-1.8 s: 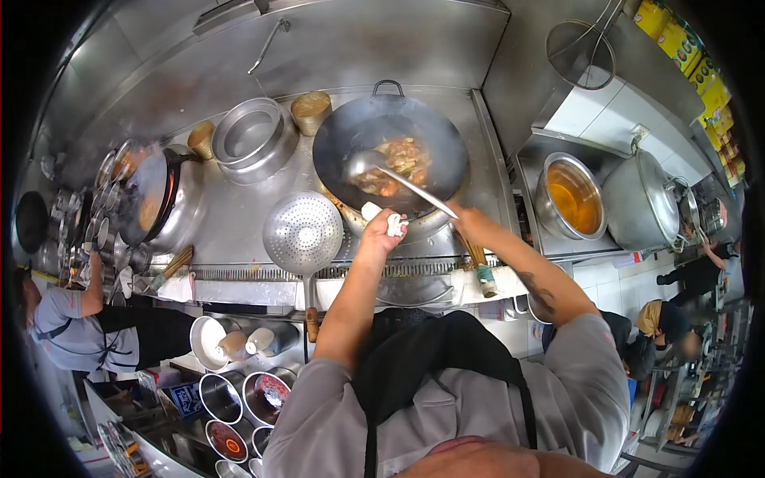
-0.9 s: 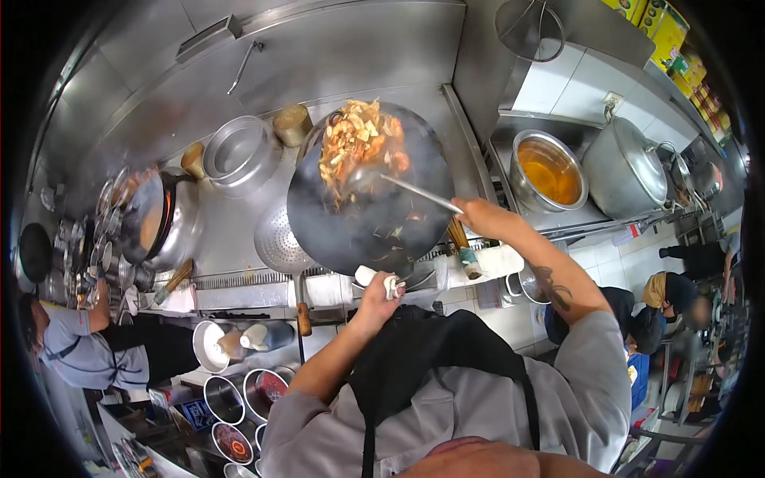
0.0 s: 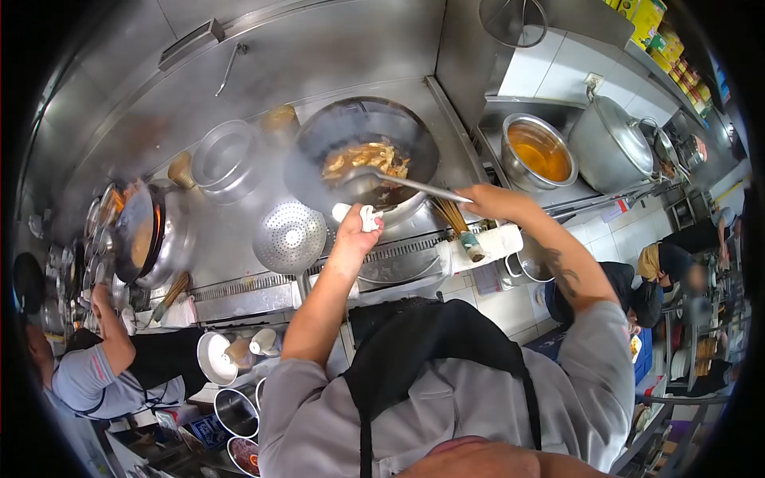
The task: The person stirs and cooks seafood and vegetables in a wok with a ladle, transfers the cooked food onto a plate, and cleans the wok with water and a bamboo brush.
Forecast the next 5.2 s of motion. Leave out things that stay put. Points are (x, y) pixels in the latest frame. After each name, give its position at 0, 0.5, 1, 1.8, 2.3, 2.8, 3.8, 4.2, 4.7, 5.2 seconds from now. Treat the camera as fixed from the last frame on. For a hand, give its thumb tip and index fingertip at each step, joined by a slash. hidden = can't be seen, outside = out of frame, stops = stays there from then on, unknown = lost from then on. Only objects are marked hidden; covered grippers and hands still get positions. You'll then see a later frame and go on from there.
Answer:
black wok: (359, 161) (359, 163) (361, 173) (352, 149) (352, 146) (359, 161) (367, 167) (365, 166) (364, 181) (358, 161)
long steel ladle with wooden handle: (416, 185) (402, 190) (411, 159) (407, 126) (402, 166) (401, 195) (422, 186) (410, 169) (433, 170) (411, 200)
white cloth: (360, 216) (357, 221) (371, 256) (360, 203) (363, 203) (369, 225) (374, 227) (372, 241) (371, 271) (357, 220)
left hand: (361, 202)/(366, 204) (362, 209)/(366, 211) (374, 244)/(379, 244) (368, 192)/(367, 194) (370, 192)/(371, 193) (371, 210)/(374, 210) (374, 210)/(380, 211) (373, 230)/(375, 233) (373, 256)/(378, 260) (359, 208)/(364, 210)
right hand: (464, 206)/(455, 192) (455, 213)/(453, 206) (458, 197)/(456, 180) (420, 151)/(423, 156) (447, 181)/(437, 165) (456, 216)/(447, 208) (470, 198)/(461, 189) (449, 193)/(446, 181) (475, 198)/(470, 182) (465, 225)/(454, 209)

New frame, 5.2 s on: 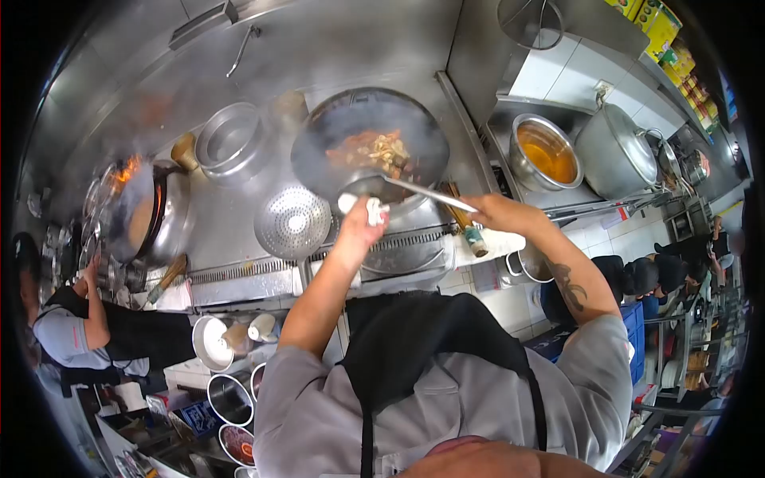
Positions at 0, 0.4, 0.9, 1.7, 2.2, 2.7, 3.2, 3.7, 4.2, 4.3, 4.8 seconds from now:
black wok: (369, 148) (372, 170) (372, 145) (373, 163) (371, 118) (395, 174) (509, 205) (576, 269) (595, 416) (587, 426) (566, 440)
long steel ladle with wooden handle: (421, 190) (425, 161) (424, 185) (439, 173) (441, 161) (438, 222) (546, 269) (579, 335) (575, 460) (556, 455) (531, 460)
white cloth: (365, 208) (372, 259) (360, 204) (352, 229) (363, 228) (359, 254) (410, 280) (471, 260) (543, 377) (544, 382) (535, 395)
left hand: (367, 196)/(372, 198) (376, 246)/(381, 252) (364, 194)/(369, 196) (361, 220)/(360, 224) (378, 225)/(374, 211) (370, 248)/(372, 251) (423, 275)/(425, 276) (484, 263)/(483, 269) (546, 384)/(543, 387) (545, 390)/(542, 393) (535, 404)/(532, 405)
right hand: (474, 218)/(463, 202) (458, 189)/(456, 176) (469, 213)/(460, 200) (473, 211)/(474, 191) (445, 192)/(446, 184) (451, 239)/(440, 237) (532, 340)/(551, 308) (532, 388)/(559, 376) (538, 471)/(547, 473) (523, 466)/(533, 467) (498, 464)/(508, 468)

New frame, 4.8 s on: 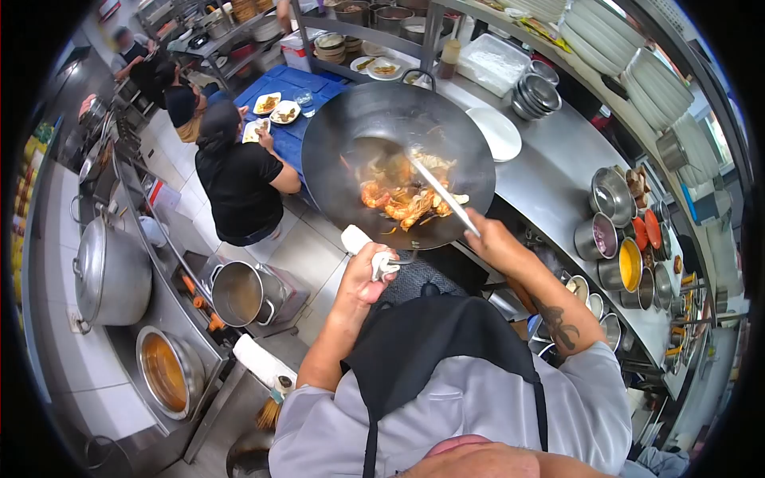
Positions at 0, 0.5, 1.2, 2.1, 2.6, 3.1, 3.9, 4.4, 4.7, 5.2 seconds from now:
black wok: (398, 165) (399, 159) (380, 158) (413, 156) (446, 121) (433, 107) (438, 94) (445, 88) (453, 85) (453, 86)
long steel ladle with wooden handle: (442, 192) (457, 181) (449, 236) (437, 193) (524, 147) (554, 136) (542, 156) (540, 144) (518, 116) (549, 130)
white cloth: (372, 253) (376, 248) (374, 248) (382, 239) (423, 203) (422, 184) (427, 166) (433, 158) (439, 155) (441, 150)
left hand: (381, 244)/(385, 247) (387, 241)/(389, 243) (385, 242)/(388, 244) (392, 230)/(395, 235) (430, 194)/(431, 196) (425, 175)/(430, 176) (431, 158)/(432, 160) (439, 151)/(438, 151) (444, 147)/(445, 150) (448, 143)/(448, 143)
right hand: (470, 233)/(466, 213) (479, 225)/(478, 205) (449, 256)/(446, 256) (459, 211)/(445, 209) (541, 161)/(525, 158) (574, 156)/(560, 150) (550, 181)/(544, 173) (553, 186)/(555, 166) (547, 149)/(539, 131) (581, 158)/(573, 140)

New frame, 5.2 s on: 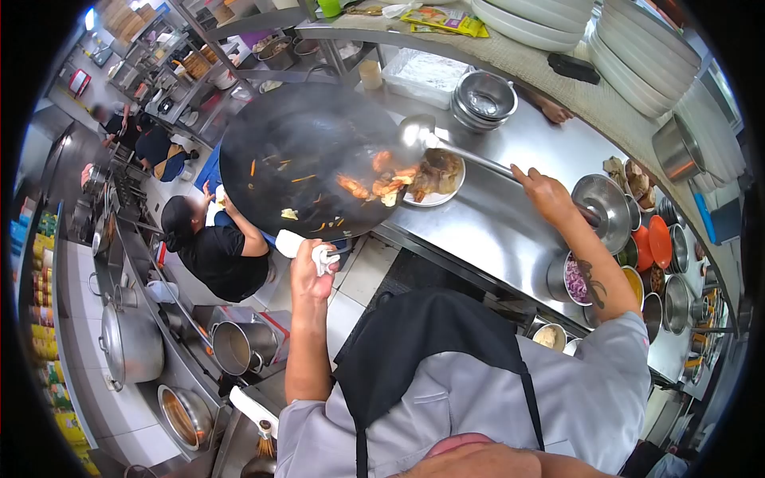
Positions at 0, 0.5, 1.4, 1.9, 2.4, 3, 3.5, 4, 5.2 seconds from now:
black wok: (314, 163) (314, 165) (319, 161) (315, 164) (310, 169) (291, 168) (295, 170) (277, 257) outside
long steel ladle with wooden handle: (480, 160) (457, 151) (421, 181) (491, 167) (362, 170) (431, 185) (485, 170) (380, 208) outside
white cloth: (308, 251) (317, 254) (324, 245) (322, 246) (321, 256) (311, 253) (314, 253) (288, 357) outside
left hand: (317, 239)/(319, 238) (323, 241)/(325, 240) (329, 231)/(332, 231) (325, 231)/(327, 231) (326, 243)/(330, 242) (313, 239)/(318, 240) (315, 240)/(319, 240) (287, 346)/(293, 345) outside
right hand: (534, 189)/(518, 167) (509, 180)/(494, 159) (472, 204)/(456, 184) (540, 193)/(525, 173) (389, 203)/(386, 186) (489, 209)/(473, 188) (539, 196)/(524, 174) (453, 239)/(432, 216) (252, 439)/(248, 442)

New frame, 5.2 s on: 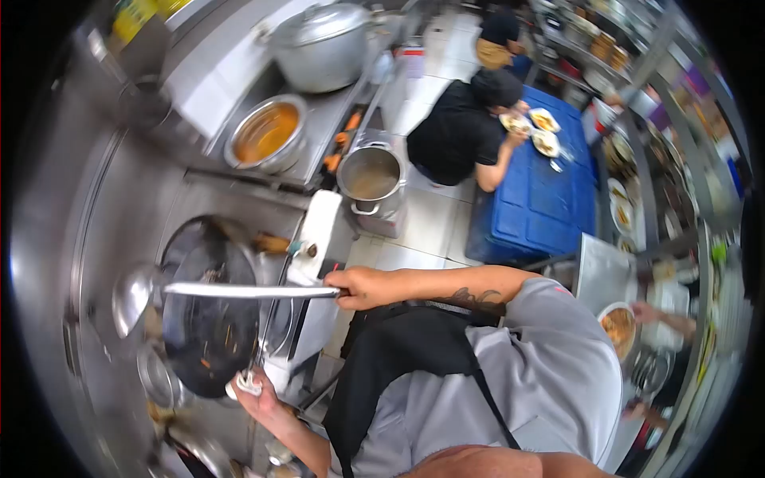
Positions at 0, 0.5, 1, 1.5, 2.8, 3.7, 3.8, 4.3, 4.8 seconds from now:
black wok: (213, 317) (189, 338) (172, 319) (169, 316) (169, 316) (171, 310) (169, 313) (156, 338) (156, 338)
long steel ladle with wooden handle: (245, 290) (215, 276) (178, 288) (131, 344) (143, 397) (136, 283) (118, 301) (118, 414) (83, 328)
white cloth: (244, 384) (244, 358) (232, 327) (237, 347) (276, 373) (278, 380) stops
left hand: (234, 373)/(236, 374) (228, 360)/(229, 363) (216, 334)/(218, 334) (220, 353)/(224, 349) (269, 388)/(246, 399) (217, 311)/(213, 313) (219, 312)/(210, 313) (215, 362)/(198, 364) (222, 350)/(201, 349)
right hand: (343, 301)/(333, 295) (301, 302)/(303, 297) (245, 311)/(243, 306) (149, 339)/(151, 340) (136, 383)/(138, 385) (175, 269)/(165, 263) (159, 289)/(144, 281) (135, 404)/(135, 404) (107, 327)/(107, 324)

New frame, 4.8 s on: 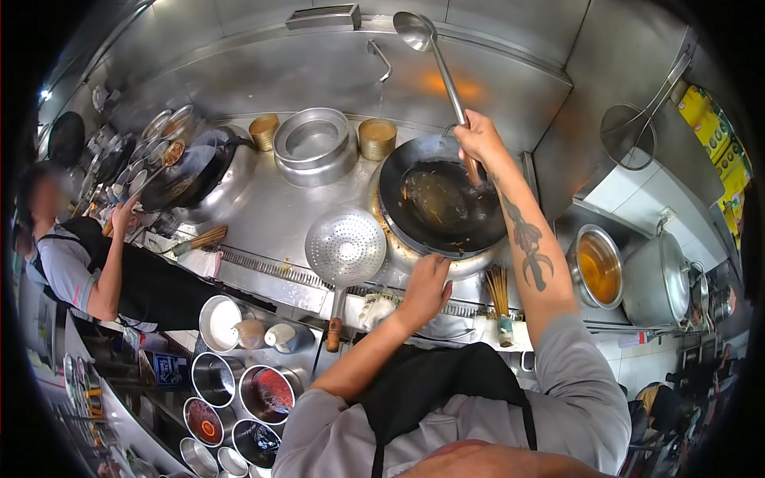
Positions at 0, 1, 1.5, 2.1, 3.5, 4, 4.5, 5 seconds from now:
black wok: (448, 196) (447, 198) (441, 197) (429, 188) (448, 195) stops
long steel ladle with wooden handle: (448, 86) (431, 116) (428, 114) (352, 129) (485, 163) (410, 125) (318, 149) (359, 133)
steel swivel faucet: (382, 61) (361, 71) stops
left hand: (448, 283)/(449, 260) (463, 259)/(457, 260) (461, 259)/(455, 259) (417, 286)/(416, 271) (462, 257)/(461, 255) (410, 282)/(408, 279) (334, 336)/(331, 335) (371, 317)/(368, 313)
right hand: (457, 129)/(458, 128) (448, 159)/(446, 158) (446, 158)/(443, 156) (362, 152)/(365, 153) (497, 209)/(495, 207) (429, 163)/(430, 161) (328, 161)/(330, 162) (390, 134)/(371, 141)

